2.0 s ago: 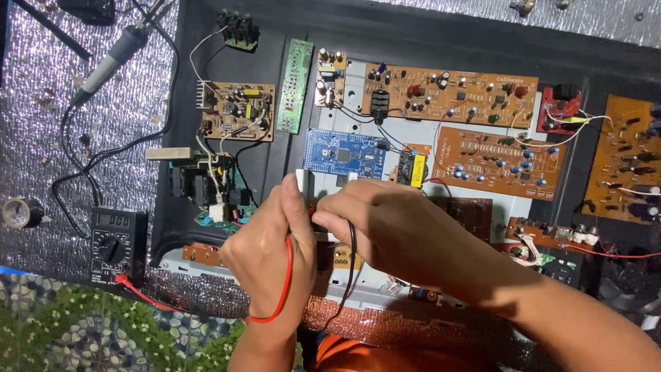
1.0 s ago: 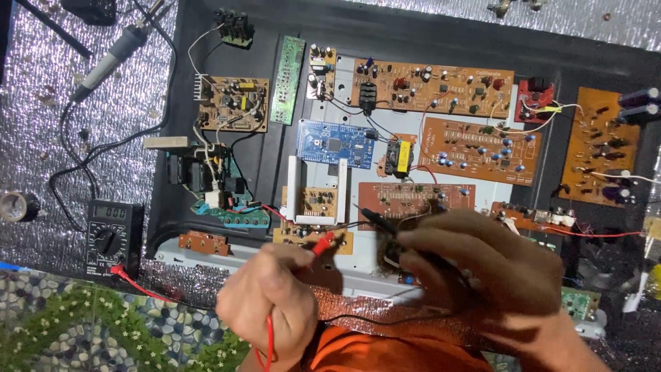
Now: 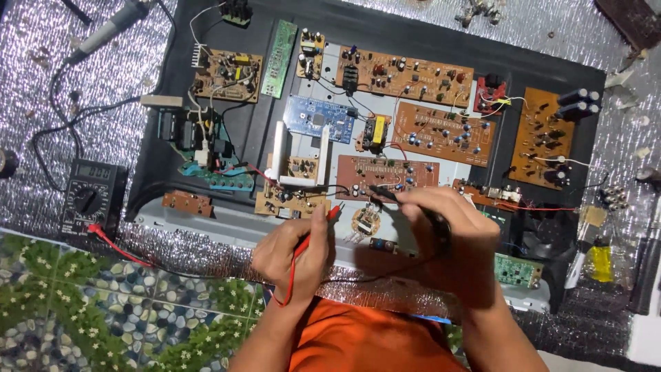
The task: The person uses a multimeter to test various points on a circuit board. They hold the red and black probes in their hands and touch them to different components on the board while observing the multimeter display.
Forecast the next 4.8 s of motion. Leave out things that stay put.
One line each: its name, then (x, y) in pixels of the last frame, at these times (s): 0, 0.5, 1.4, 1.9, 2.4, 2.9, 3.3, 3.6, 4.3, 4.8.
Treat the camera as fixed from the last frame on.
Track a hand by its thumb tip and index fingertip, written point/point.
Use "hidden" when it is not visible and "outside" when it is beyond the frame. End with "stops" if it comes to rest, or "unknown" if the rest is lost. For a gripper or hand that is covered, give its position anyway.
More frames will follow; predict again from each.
red multimeter probe: (315, 232) (315, 239) (331, 237) (328, 235) (329, 234) (331, 231) (332, 230) (333, 229) stops
black multimeter probe: (401, 200) (389, 190) (378, 192) (377, 193) (377, 192) (385, 190) (387, 191) (379, 190) stops
left hand: (318, 204)/(322, 233) (327, 214)/(325, 238) (336, 204)/(338, 236) (335, 203)/(336, 234) (334, 202)/(338, 233) (336, 199)/(338, 230) (338, 198)/(339, 230) (338, 198)/(339, 230) (340, 196)/(342, 226) (346, 197)/(342, 225)
right hand: (409, 204)/(401, 200) (395, 183)/(384, 181) (378, 183)/(373, 186) (379, 183)/(372, 186) (381, 183)/(372, 187) (393, 182)/(383, 186) (396, 179)/(388, 183) (384, 179)/(376, 185) stops

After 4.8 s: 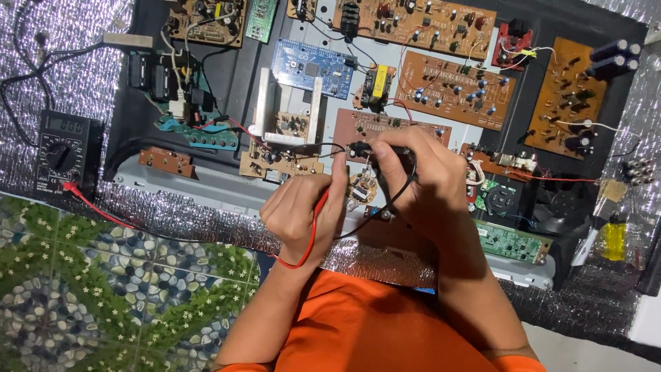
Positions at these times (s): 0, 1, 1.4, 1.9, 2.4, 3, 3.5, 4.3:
red multimeter probe: (328, 189) (323, 189) (323, 191) (325, 190) (327, 185) (336, 151) stops
black multimeter probe: (378, 149) (374, 150) (371, 151) (370, 150) (383, 136) (391, 136) stops
left hand: (338, 157)/(333, 188) (335, 153)/(331, 186) (337, 154)/(332, 188) (337, 152)/(333, 185) (343, 139)/(338, 175) (354, 107)/(341, 155) (356, 110)/(340, 152) (361, 109)/(346, 147)
right hand: (380, 137)/(373, 145) (374, 138)/(369, 147) (371, 139)/(368, 146) (371, 140)/(368, 149) (391, 128)/(383, 135) (397, 127)/(385, 130) (399, 129)/(392, 125) (396, 131)/(390, 126)

